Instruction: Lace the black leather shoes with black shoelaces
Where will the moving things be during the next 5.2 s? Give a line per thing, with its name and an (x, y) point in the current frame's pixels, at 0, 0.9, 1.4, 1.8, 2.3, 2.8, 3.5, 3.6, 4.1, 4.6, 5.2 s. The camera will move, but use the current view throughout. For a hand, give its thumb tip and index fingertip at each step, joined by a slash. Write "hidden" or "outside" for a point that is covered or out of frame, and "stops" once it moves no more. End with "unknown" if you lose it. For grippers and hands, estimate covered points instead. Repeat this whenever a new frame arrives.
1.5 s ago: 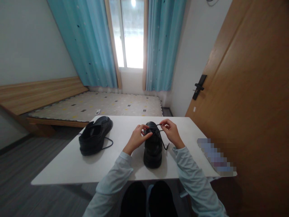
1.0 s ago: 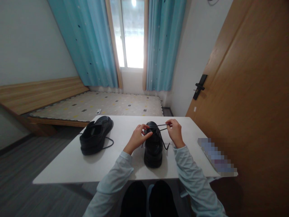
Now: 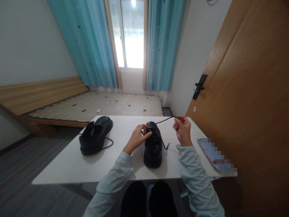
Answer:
black shoelace: (162, 122) (154, 130) (153, 130) (152, 130) (149, 129) (148, 127) (147, 129) (146, 129) (144, 127) (143, 129) (153, 131)
left hand: (151, 133)/(149, 129) (147, 130)/(147, 130) (147, 129)/(147, 130) (147, 128)/(146, 129) (145, 130)/(143, 128) (144, 127)/(142, 126) (144, 131)/(144, 131) (142, 130)/(142, 130) (136, 123)/(135, 123) (131, 123)/(130, 119) (136, 127)/(140, 122)
right hand: (175, 118)/(177, 118) (156, 133)/(154, 127) (155, 134)/(154, 128) (154, 134)/(154, 127) (155, 134)/(154, 128) (155, 134)/(154, 128) (155, 134)/(154, 128) (155, 134)/(154, 128) (156, 134)/(155, 128) (156, 134)/(155, 128) (160, 130)/(157, 129)

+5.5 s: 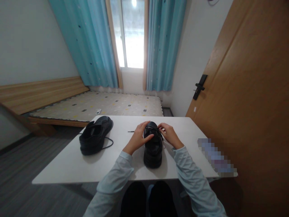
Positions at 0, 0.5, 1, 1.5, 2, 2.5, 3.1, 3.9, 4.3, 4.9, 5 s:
black shoelace: (156, 130) (159, 129) (162, 127) (166, 125) (174, 124) (183, 124) (163, 126) (144, 122) (150, 129) (151, 126) (151, 126)
left hand: (152, 135)/(151, 122) (152, 135)/(152, 128) (150, 136)/(150, 126) (150, 136)/(150, 125) (149, 136)/(150, 125) (150, 136)/(149, 125) (153, 136)/(152, 123) (140, 122)/(143, 125) (149, 132)/(149, 131) (146, 126)/(146, 128) (145, 123)/(145, 125)
right hand: (160, 130)/(157, 129) (160, 128)/(160, 128) (167, 123)/(169, 122) (177, 119)/(178, 118) (193, 118)/(196, 118) (212, 123)/(213, 123) (165, 123)/(165, 122) (152, 136)/(152, 127) stops

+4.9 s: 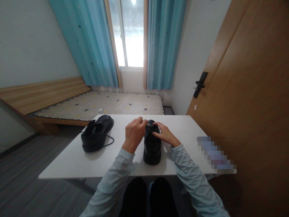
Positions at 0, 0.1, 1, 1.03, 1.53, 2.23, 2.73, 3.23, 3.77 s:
black shoelace: (148, 124) (149, 123) (144, 116) (146, 115) (152, 116) (152, 119) (119, 123) (123, 128) (113, 135)
left hand: (145, 123)/(145, 125) (143, 121)/(144, 123) (137, 106)/(137, 108) (138, 106)/(138, 108) (148, 118)/(148, 118) (147, 125)/(151, 120) (115, 121)/(117, 118) (122, 133)/(121, 132) (137, 129)/(134, 124)
right hand: (153, 133)/(151, 125) (153, 133)/(152, 125) (156, 126)/(155, 128) (157, 125)/(156, 128) (162, 122)/(162, 124) (155, 126)/(154, 123) (156, 129)/(155, 126) stops

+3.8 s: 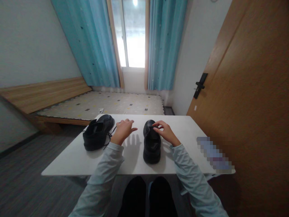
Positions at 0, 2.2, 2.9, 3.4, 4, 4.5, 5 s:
right hand: (154, 128)/(153, 126) (155, 127)/(154, 128) (156, 127)/(154, 128) (156, 127)/(154, 128) (156, 127)/(154, 128) (156, 131)/(152, 130) (152, 135)/(151, 132)

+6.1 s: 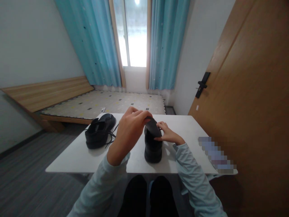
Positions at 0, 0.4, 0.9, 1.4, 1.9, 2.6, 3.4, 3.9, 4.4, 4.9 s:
black leather shoe: (154, 142) (155, 143) (153, 142) (153, 143) (154, 143) (152, 141) (141, 134) (117, 134) (115, 131) (115, 131)
dark gray insole: (152, 125) (136, 119) (122, 128) (117, 131) (115, 129) (108, 135) stops
black leather shoe: (100, 131) (100, 131) (100, 131) (100, 131) (94, 131) (91, 131) stops
left hand: (149, 118)/(150, 118) (121, 102)/(121, 99) (123, 129)/(124, 128) (123, 138)/(124, 135) (117, 136)/(117, 134) (159, 161)/(159, 142) (137, 151)/(144, 141) (114, 145)/(118, 136) (114, 141)/(117, 131) (118, 139)/(120, 131)
right hand: (154, 140)/(154, 131) (155, 142)/(155, 131) (154, 140)/(154, 131) (154, 140)/(153, 131) (155, 140)/(154, 131) (153, 135)/(153, 130) (160, 124)/(161, 126) (162, 124)/(162, 126) stops

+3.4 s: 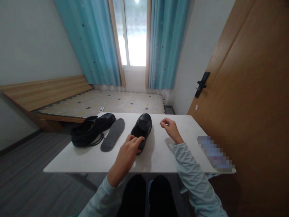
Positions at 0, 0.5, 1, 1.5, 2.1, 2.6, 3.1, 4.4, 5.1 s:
black leather shoe: (141, 133) (117, 133) (115, 130) (115, 130) (114, 129) (116, 130) (118, 127) (152, 136) (151, 135)
left hand: (137, 150)/(145, 139) (114, 144)/(118, 135) (114, 140)/(116, 130) (118, 138)/(119, 129) (122, 141)/(124, 134) (113, 138)/(116, 129) (123, 133)/(127, 127) (157, 149)/(159, 139) (153, 146)/(157, 136)
right hand: (161, 123)/(161, 125) (162, 123)/(162, 125) (162, 124)/(162, 126) (162, 125)/(162, 126) (162, 128)/(161, 129) (161, 129)/(160, 130) (161, 128)/(159, 129) (153, 130)/(153, 126) (153, 130)/(152, 124)

